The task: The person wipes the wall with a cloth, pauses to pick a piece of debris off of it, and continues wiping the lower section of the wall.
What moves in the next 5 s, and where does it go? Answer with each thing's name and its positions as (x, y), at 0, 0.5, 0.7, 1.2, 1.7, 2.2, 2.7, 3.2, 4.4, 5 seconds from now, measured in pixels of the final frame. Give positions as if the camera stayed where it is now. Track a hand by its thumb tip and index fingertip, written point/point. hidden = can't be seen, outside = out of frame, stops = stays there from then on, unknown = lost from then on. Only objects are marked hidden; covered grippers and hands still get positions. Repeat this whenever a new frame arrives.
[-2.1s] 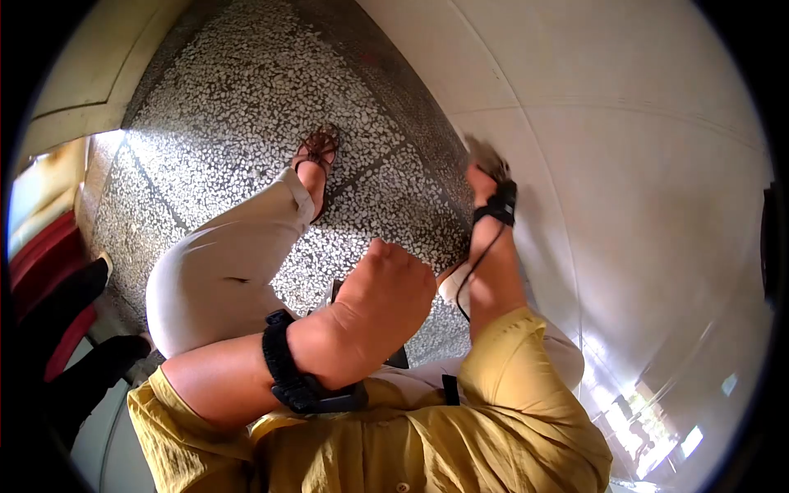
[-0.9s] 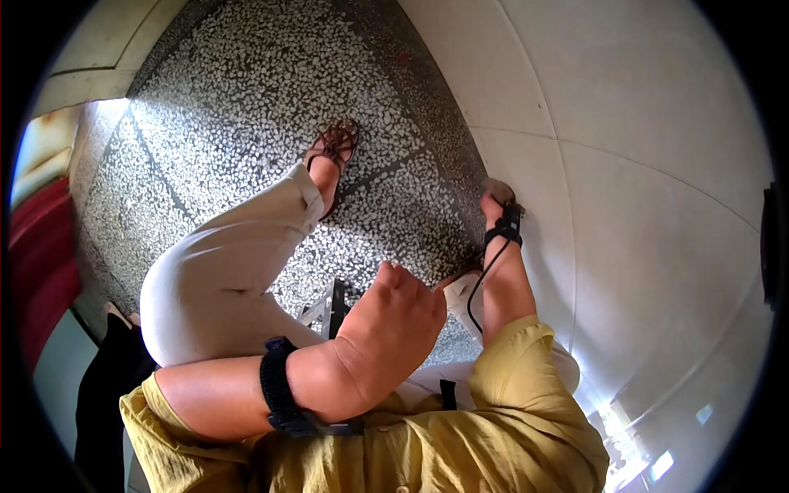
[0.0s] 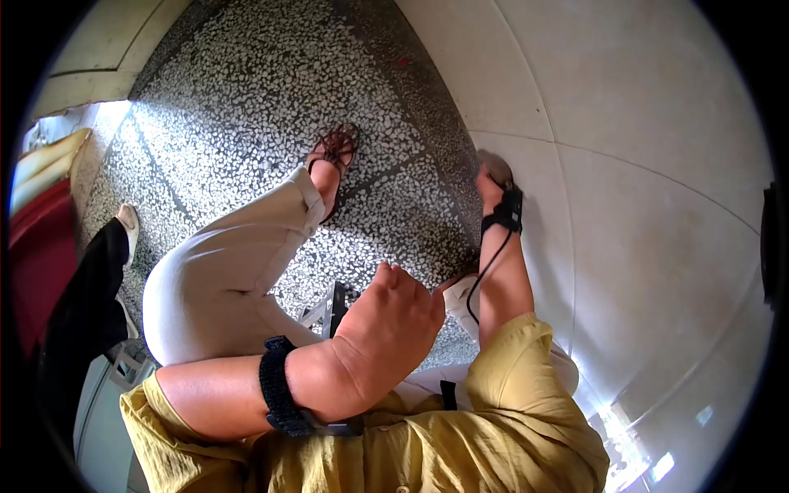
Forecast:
brown cleaning cloth: (497, 166) (506, 165) (552, 167) (497, 144) (495, 156) (615, 265) (576, 405) (504, 362) (546, 122) (478, 141)
left hand: (414, 317)/(431, 289) (416, 318)/(433, 288) (426, 331)/(439, 304) (415, 328)/(429, 296) (417, 310)/(426, 285) (441, 337)/(441, 325) (510, 400)/(525, 377) (500, 350)/(515, 317) (544, 158)/(533, 106) (471, 136)/(462, 112)
right hand: (503, 168)/(499, 156) (513, 167)/(508, 154) (557, 172)/(542, 147) (506, 150)/(504, 138) (501, 161)/(497, 151) (642, 275)/(635, 238) (619, 414)/(604, 365) (543, 406)/(530, 371) (579, 368)/(579, 358) (582, 360)/(575, 357)

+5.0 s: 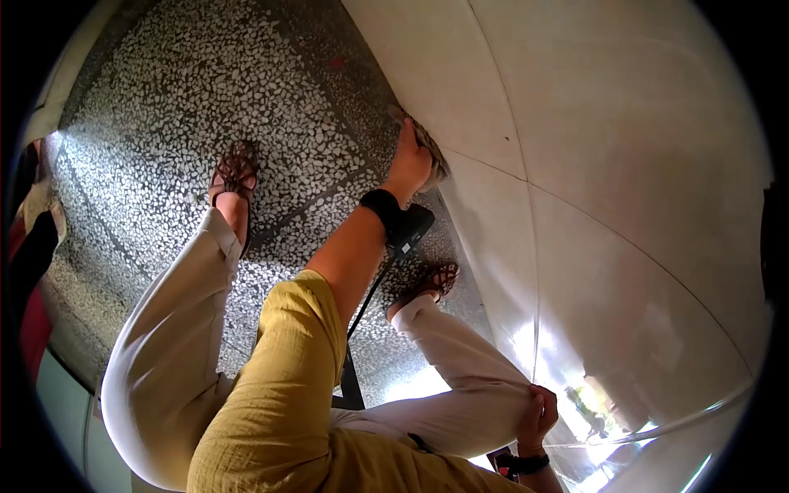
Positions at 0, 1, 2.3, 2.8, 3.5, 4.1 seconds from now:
brown cleaning cloth: (428, 152) (451, 181) (448, 151) (415, 120) (442, 193) (427, 176)
left hand: (420, 146)/(409, 117) (436, 173)/(428, 136) (445, 172)/(437, 124) (409, 121)/(394, 89) (429, 175)/(426, 154) (417, 154)/(414, 134)

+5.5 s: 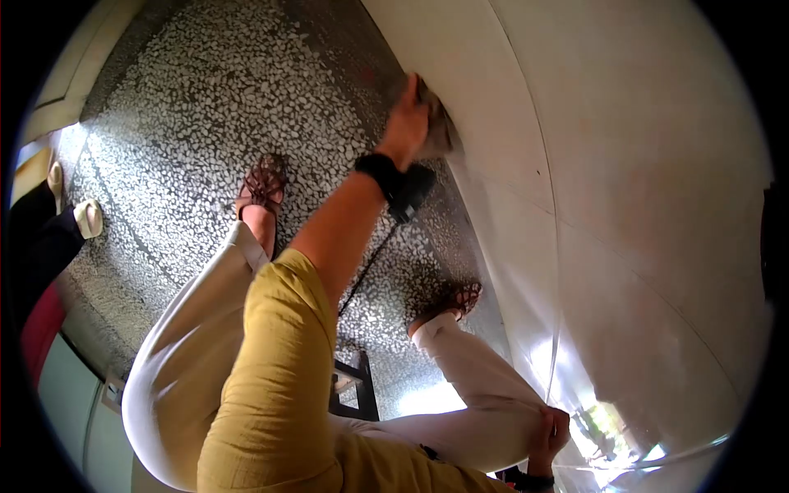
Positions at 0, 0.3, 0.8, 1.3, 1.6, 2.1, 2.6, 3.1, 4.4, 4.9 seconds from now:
brown cleaning cloth: (435, 122) (436, 136) (441, 122) (462, 186) (492, 288) (449, 239) (479, 240) (455, 170) (445, 485) outside
left hand: (422, 106)/(410, 77) (428, 117)/(414, 87) (431, 108)/(414, 70) (451, 168)/(436, 140) (491, 275)/(489, 258) (451, 235)/(438, 220) (478, 242)/(476, 234) (437, 182)/(444, 146) outside (345, 464)/(347, 410)
right hand: (550, 417)/(545, 415) (549, 418)/(544, 415) (547, 417)/(543, 417) (547, 421)/(543, 418) (548, 424)/(543, 420) (544, 432)/(539, 428) (542, 429)/(538, 425) (542, 431)/(540, 429) (486, 481)/(484, 459) outside

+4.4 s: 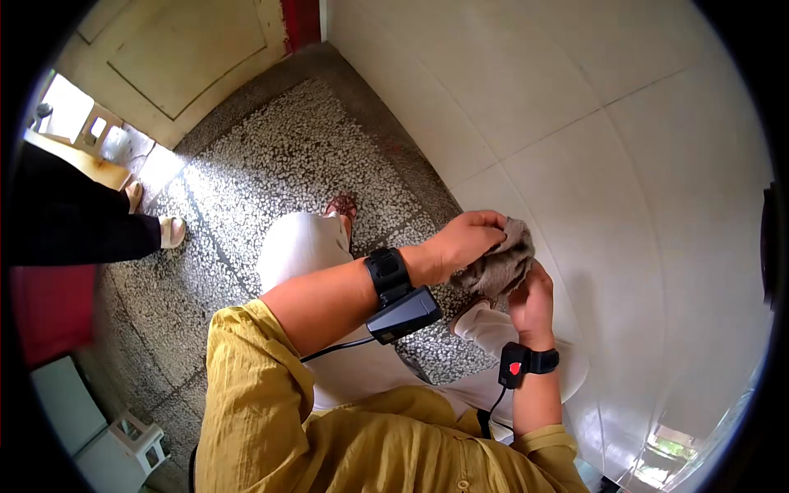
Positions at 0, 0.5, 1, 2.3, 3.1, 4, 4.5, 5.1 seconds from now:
brown cleaning cloth: (499, 261) (514, 240) (486, 256) (451, 108) (437, 145) (448, 180) (462, 263) (485, 305)
left hand: (502, 238)/(513, 235) (435, 201)/(430, 189) (486, 229)/(491, 222) (416, 241)/(423, 226) (383, 225)/(393, 205) (372, 214)/(379, 194) (492, 292)/(491, 285) (467, 311)/(466, 311)
right hand: (528, 264)/(515, 248) (571, 249)/(548, 221) (533, 251)/(513, 228) (465, 127)/(451, 113) (440, 156)/(439, 154) (443, 197)/(448, 195) (478, 265)/(473, 270) (499, 304)/(492, 299)

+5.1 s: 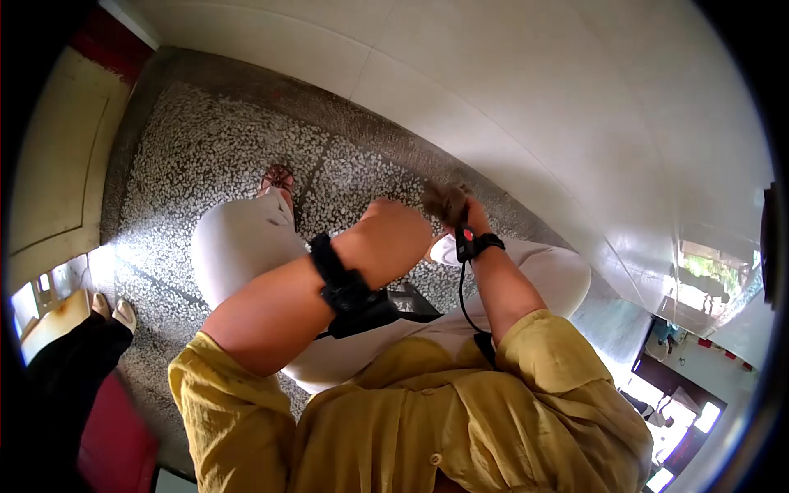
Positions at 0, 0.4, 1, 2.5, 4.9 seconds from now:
brown cleaning cloth: (444, 202) (482, 174) (426, 137) (448, 142) (582, 209)
left hand: (403, 246)/(403, 245) (411, 237)/(412, 228) (398, 223)/(398, 210) (402, 210)/(399, 200) (457, 258)/(459, 252)
right hand: (459, 195)/(449, 191) (493, 175)/(483, 169) (438, 138)/(430, 129) (427, 137)/(439, 136) (584, 210)/(581, 199)

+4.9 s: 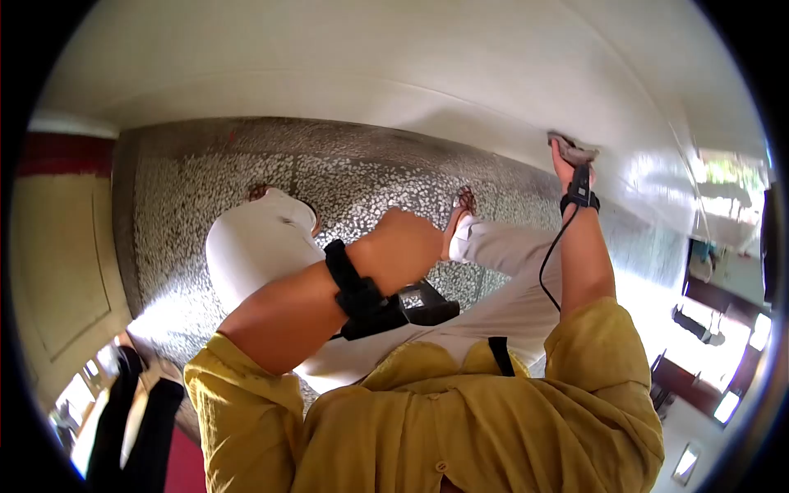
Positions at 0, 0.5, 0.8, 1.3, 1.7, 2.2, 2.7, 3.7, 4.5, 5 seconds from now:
brown cleaning cloth: (573, 149) (496, 170) (474, 181) (506, 153) (420, 136) (518, 159) (455, 136) (458, 122) (625, 204) (749, 189)
left hand: (418, 254)/(420, 247) (458, 208)/(450, 201) (497, 204)/(489, 200) (499, 177)/(492, 169) (506, 178)/(498, 171) (518, 185)/(514, 176) (511, 159)/(498, 155) (479, 156)/(468, 147) (476, 56)/(469, 9) (509, 48)/(499, 15)
right hand: (575, 150)/(569, 138) (514, 173)/(500, 160) (491, 182)/(478, 170) (510, 150)/(505, 147) (430, 134)/(426, 136) (522, 156)/(518, 156) (473, 134)/(466, 131) (479, 115)/(461, 116) (639, 200)/(645, 189) unknown

